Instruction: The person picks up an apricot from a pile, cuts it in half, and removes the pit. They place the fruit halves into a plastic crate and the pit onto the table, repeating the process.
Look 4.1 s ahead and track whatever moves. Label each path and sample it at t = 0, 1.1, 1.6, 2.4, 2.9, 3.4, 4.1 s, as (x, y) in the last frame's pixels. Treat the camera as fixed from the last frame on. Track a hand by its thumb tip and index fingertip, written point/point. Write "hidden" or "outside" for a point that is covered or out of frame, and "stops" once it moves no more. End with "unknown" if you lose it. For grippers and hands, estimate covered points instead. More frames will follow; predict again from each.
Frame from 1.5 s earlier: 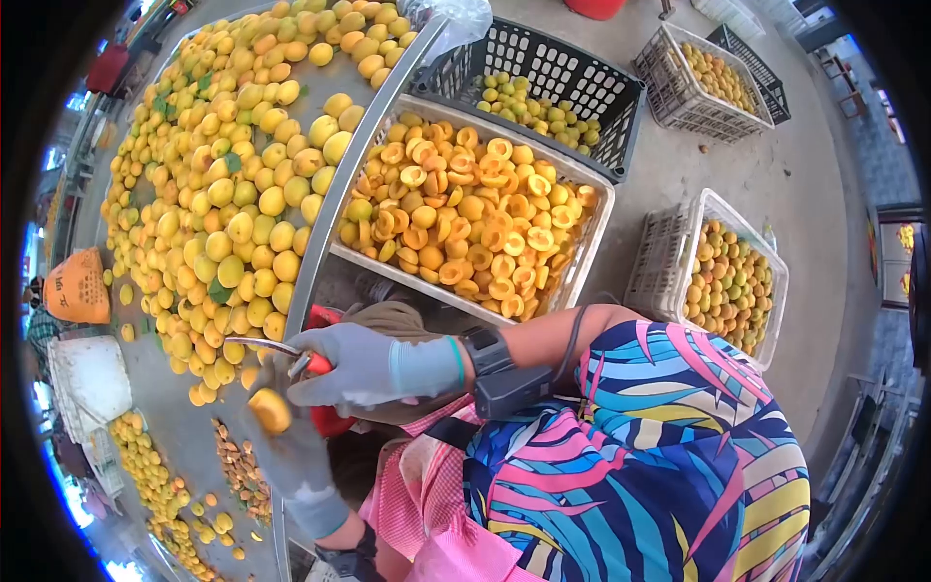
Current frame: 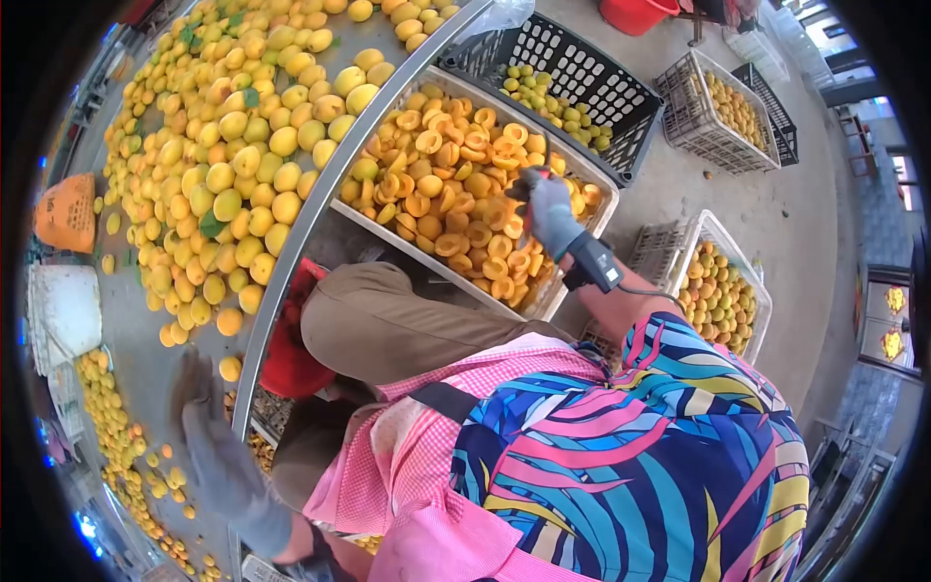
curved knife with red handle: (532, 189) (357, 113) (423, 219) (416, 223) (412, 225) (420, 227) (408, 114)
left hand: (186, 417)/(178, 369) (220, 420)/(202, 392) (204, 390)/(196, 382) (211, 372)/(202, 371) stops
right hand: (523, 168)/(523, 171) (342, 145)/(344, 141) (425, 226)/(431, 222) (421, 232)/(423, 232) (418, 235)/(422, 235) (420, 237)/(428, 238) (389, 137)/(397, 145)

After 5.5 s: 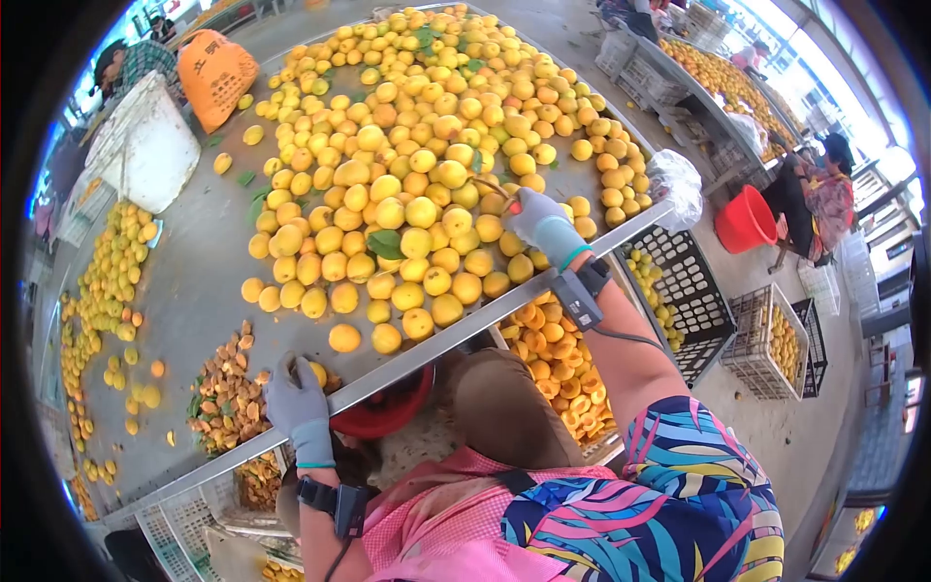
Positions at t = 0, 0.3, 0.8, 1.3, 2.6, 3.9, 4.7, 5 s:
curved knife with red handle: (511, 202) (518, 198) (407, 171) (403, 175) (387, 315) (372, 492) (376, 495) (388, 496)
yellow apricot: hidden hidden hidden hidden (348, 342) (330, 494) (340, 501) (350, 502)
left hand: (300, 362)/(290, 356) (302, 363)/(291, 357) (271, 397)/(268, 381) (278, 378)/(267, 363) (291, 393)/(282, 364) (292, 508)/(326, 462) (350, 525)/(336, 469) (358, 523)/(348, 481)
right hand: (511, 212)/(519, 210) (513, 214)/(520, 211) (410, 183)/(413, 179) (409, 186)/(407, 179) (357, 353)/(344, 298) (386, 510)/(345, 461) (388, 509)/(341, 457) (398, 509)/(349, 456)

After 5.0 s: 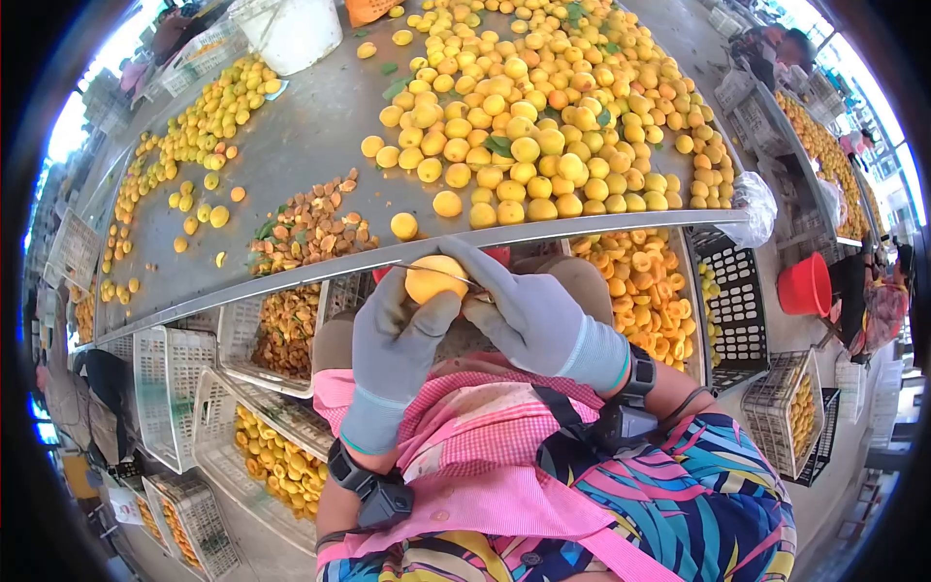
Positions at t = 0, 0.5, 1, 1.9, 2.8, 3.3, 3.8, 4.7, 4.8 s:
curved knife with red handle: (473, 287) (482, 294) (482, 281) (482, 278) (603, 291) (628, 317) (701, 268) (562, 237) (539, 231)
yellow apricot: (435, 279) (446, 286) (447, 261) (451, 257) (492, 288) (536, 287) (544, 298) (493, 315) (494, 317)
brown apricot pit: hidden hidden hidden hidden (493, 287) (536, 287) (547, 298) hidden hidden
left hand: (438, 292)/(440, 264) (469, 306)/(447, 255) (462, 271)/(443, 237) (471, 265)/(447, 238) (500, 282)/(495, 251) (538, 283)/(538, 253) (557, 307)/(556, 271) (528, 319)/(514, 294) (532, 326)/(520, 302)
right hand: (473, 308)/(461, 231) (477, 320)/(467, 236) (472, 303)/(481, 218) (474, 300)/(481, 217) (600, 298)/(596, 276) (623, 321)/(627, 318) (685, 256)/(670, 252) (522, 244)/(504, 239) (503, 245)/(485, 246)

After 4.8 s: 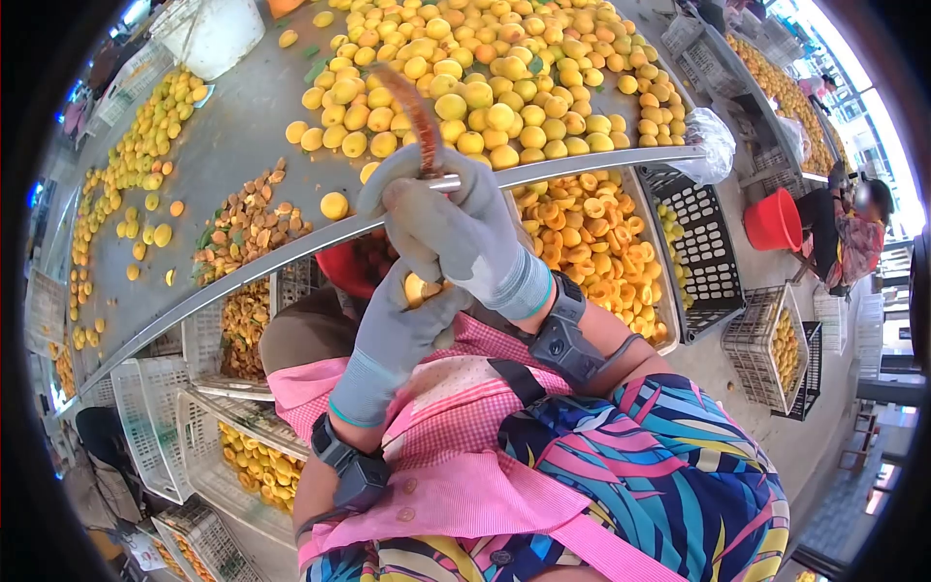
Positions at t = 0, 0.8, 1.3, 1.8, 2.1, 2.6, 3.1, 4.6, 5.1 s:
curved knife with red handle: (435, 180) (370, 113) (357, 114) (331, 171) (511, 177) (679, 281) (698, 298) (686, 202) (633, 126)
yellow apricot: (420, 287) (333, 226) (306, 208) (311, 193) (476, 187) hidden hidden hidden hidden
left hand: (463, 291)/(448, 266) (356, 222)/(361, 220) (281, 185)/(317, 192) (298, 181)/(321, 175) (378, 177)/(392, 162) (298, 199)/(311, 192) (270, 201)/(270, 194) (281, 204)/(279, 209) (289, 199)/(282, 207)
right hand: (392, 203)/(375, 209) (352, 101)/(336, 124) (346, 104)/(338, 113) (319, 191)/(335, 179) (498, 187)/(491, 180) (667, 271)/(666, 276) (686, 287)/(687, 292) (673, 199)/(669, 196) (621, 124)/(615, 129)

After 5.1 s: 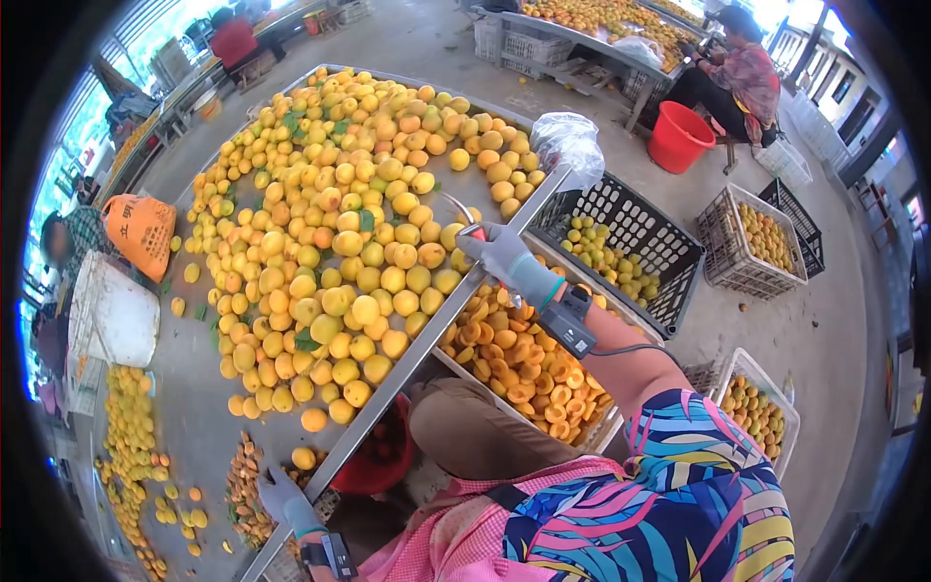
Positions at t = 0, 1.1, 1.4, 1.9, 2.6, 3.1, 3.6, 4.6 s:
curved knife with red handle: (474, 228) (392, 166) (354, 158) (244, 215) (219, 295) (216, 313) (293, 422) (332, 480)
orange-blushed apricot: hidden (231, 282) (231, 282) (231, 282) (230, 304) (229, 324) (301, 430) (303, 504)
left hand: (269, 466)/(269, 470) (286, 467)/(286, 471) (290, 471)/(289, 470) (297, 498)/(289, 493) (287, 492)/(271, 483) (260, 483)/(254, 480) (267, 488)/(255, 484) (279, 525)/(288, 485)
right hand: (461, 240)/(462, 244) (384, 185)/(387, 181) (345, 175)/(350, 173) (247, 231)/(251, 222) (226, 304)/(226, 283) (226, 330)/(226, 312) (305, 433)/(291, 408) (341, 502)/(320, 474)

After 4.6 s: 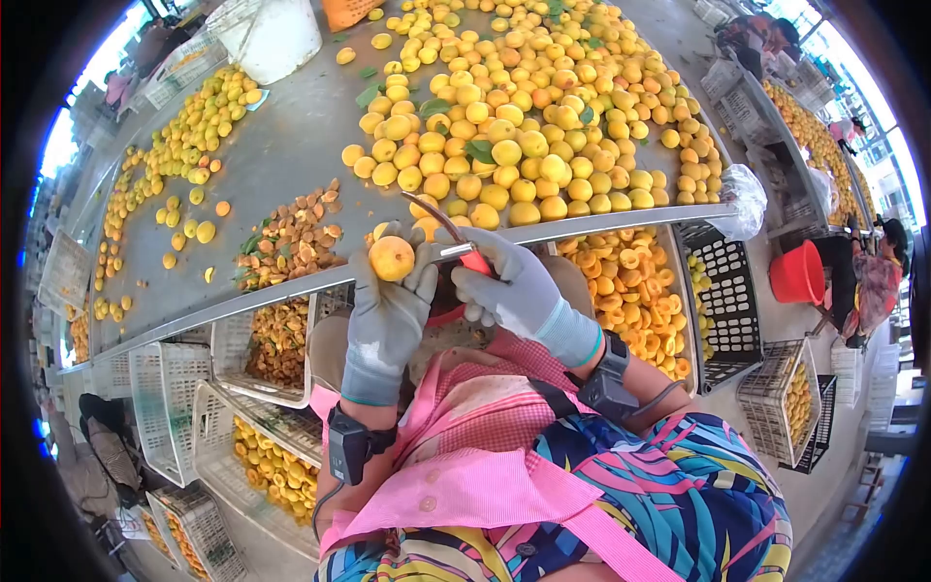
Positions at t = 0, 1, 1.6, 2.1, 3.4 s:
curved knife with red handle: (464, 250) (436, 284) (413, 280) (436, 295) (445, 296)
orange-blushed apricot: (391, 258) (400, 287) (383, 282) (378, 286) (407, 282)
left hand: (353, 256)/(395, 230) (360, 292)/(425, 257) (368, 287)/(389, 263) (333, 292)/(392, 257) (429, 298)/(408, 255)
right hand: (459, 274)/(449, 239) (433, 303)/(424, 239) (428, 277)/(390, 277) (436, 317)/(419, 261) (450, 322)/(441, 240)

